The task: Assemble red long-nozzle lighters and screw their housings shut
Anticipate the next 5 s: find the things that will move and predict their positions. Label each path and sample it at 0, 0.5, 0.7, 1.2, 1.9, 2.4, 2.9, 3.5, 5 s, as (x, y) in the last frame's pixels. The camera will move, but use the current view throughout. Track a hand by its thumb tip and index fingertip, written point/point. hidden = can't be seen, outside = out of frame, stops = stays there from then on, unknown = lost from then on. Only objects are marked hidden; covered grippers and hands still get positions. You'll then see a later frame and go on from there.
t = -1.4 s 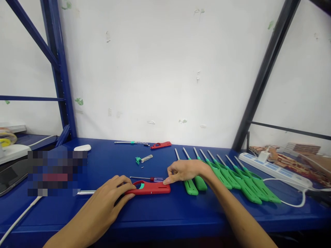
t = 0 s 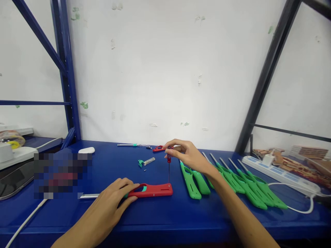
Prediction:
left hand: (137, 194)/(144, 185) (138, 193)/(144, 185) (138, 194)/(144, 186) (138, 193)/(143, 184) (138, 194)/(142, 194) stops

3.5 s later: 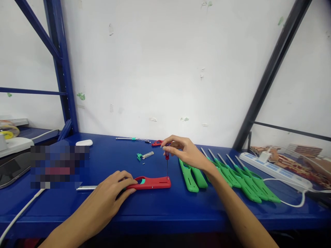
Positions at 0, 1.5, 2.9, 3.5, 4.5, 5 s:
small red-handled screwdriver: (167, 158) (168, 156) (174, 163) (173, 163) stops
right hand: (165, 148)/(161, 148) (165, 146)/(162, 146) (176, 154)/(172, 153) (173, 155)/(170, 153) (172, 157)/(163, 149) (169, 160)/(163, 154)

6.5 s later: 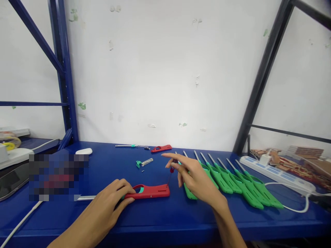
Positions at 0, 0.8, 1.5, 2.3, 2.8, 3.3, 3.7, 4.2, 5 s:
red long-nozzle lighter: (142, 193) (142, 192) (142, 193) (139, 195) (139, 193) (139, 190) (141, 190) (137, 192) (182, 150)
small red-handled screwdriver: (172, 171) (172, 170) (173, 170) (171, 172) (175, 167) (170, 171) (164, 175) stops
left hand: (134, 194)/(138, 197) (134, 195)/(137, 198) (134, 194)/(138, 197) (132, 195)/(136, 199) (133, 194)/(137, 199) (131, 192)/(135, 194) (131, 193)/(137, 188) (127, 191)/(133, 177) (128, 191)/(132, 188)
right hand: (174, 162)/(163, 153) (172, 161)/(164, 156) (174, 159)/(165, 151) (170, 163)/(163, 160) (172, 163)/(169, 159) (170, 174)/(165, 173) (170, 177)/(155, 174) (156, 203)/(135, 188) (185, 159)/(182, 157)

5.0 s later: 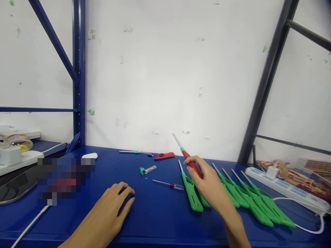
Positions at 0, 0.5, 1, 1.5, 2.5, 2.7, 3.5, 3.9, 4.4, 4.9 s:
red long-nozzle lighter: (189, 160) (184, 189) (186, 183) (177, 182) (176, 190) (172, 195) stops
red lighter housing half: (164, 156) (164, 156) (164, 156) (164, 156) (164, 156) (164, 156) (162, 157) (141, 188) (140, 195) (146, 203)
red lighter housing half: (164, 157) (164, 157) (164, 157) (164, 157) (164, 157) (164, 157) (162, 159) (146, 185) (165, 161) (164, 166)
left hand: (132, 199)/(135, 196) (133, 198)/(136, 198) (132, 198)/(135, 199) (133, 199)/(135, 197) (133, 198)/(136, 198) (133, 198)/(136, 200) (131, 195)/(134, 179) (127, 190)/(131, 182) (121, 193)/(126, 185) (127, 205)/(130, 203)
right hand: (189, 168)/(186, 166) (184, 203)/(182, 195) (186, 197)/(184, 185) (164, 197)/(171, 188) (173, 181)/(173, 177) (175, 173)/(172, 170) (165, 165)/(162, 157) (146, 197)/(138, 182) (165, 166)/(165, 161) (165, 170)/(164, 165)

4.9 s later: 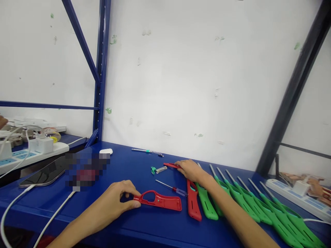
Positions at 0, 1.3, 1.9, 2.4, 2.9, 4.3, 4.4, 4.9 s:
red lighter housing half: (159, 201) (161, 203) (160, 207) (158, 205) (156, 205) (156, 205) (151, 204) (156, 204)
red lighter housing half: (175, 167) (160, 192) (152, 190) stops
metal nozzle tube with green collar and wires: (147, 151) (147, 151) (147, 151) (143, 151) (152, 164) (137, 192) (136, 191) (134, 194)
left hand: (142, 201)/(143, 200) (141, 196)/(146, 205) (140, 195)/(144, 203) (137, 193)/(145, 198) (127, 189)/(141, 181) (132, 197)/(143, 189) (131, 195)/(142, 190) (140, 194)/(141, 197)
right hand: (176, 171)/(175, 165) (160, 183)/(161, 194) (160, 162)/(160, 157) (144, 155)/(144, 150) (164, 165)/(146, 151) (147, 203)/(136, 187) (154, 206)/(147, 178) (167, 209)/(161, 190)

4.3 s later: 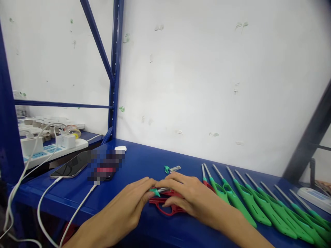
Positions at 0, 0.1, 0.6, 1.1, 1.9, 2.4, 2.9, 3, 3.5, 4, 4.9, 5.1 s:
metal nozzle tube with green collar and wires: (156, 192) (155, 191) (154, 193) (152, 195) (151, 200) (152, 200) (154, 201) (154, 200) (153, 201) (147, 200) stops
left hand: (150, 196)/(161, 189) (149, 194)/(160, 189) (158, 194)/(158, 197) (155, 196)/(163, 192) (148, 198)/(156, 202) (149, 198)/(153, 206) (147, 197)/(149, 209) (146, 197)/(148, 210) (139, 198)/(149, 208) (147, 200)/(154, 203) (146, 199)/(154, 202) (146, 197)/(155, 201)
right hand: (166, 203)/(155, 187) (173, 207)/(165, 178) (187, 211)/(179, 191) (184, 210)/(175, 195) (181, 209)/(176, 206) (181, 208)/(182, 210) (180, 205)/(183, 212) (181, 205)/(184, 212) (181, 204)/(182, 212) (182, 203)/(182, 211) (182, 204)/(184, 212) (183, 205)/(185, 212)

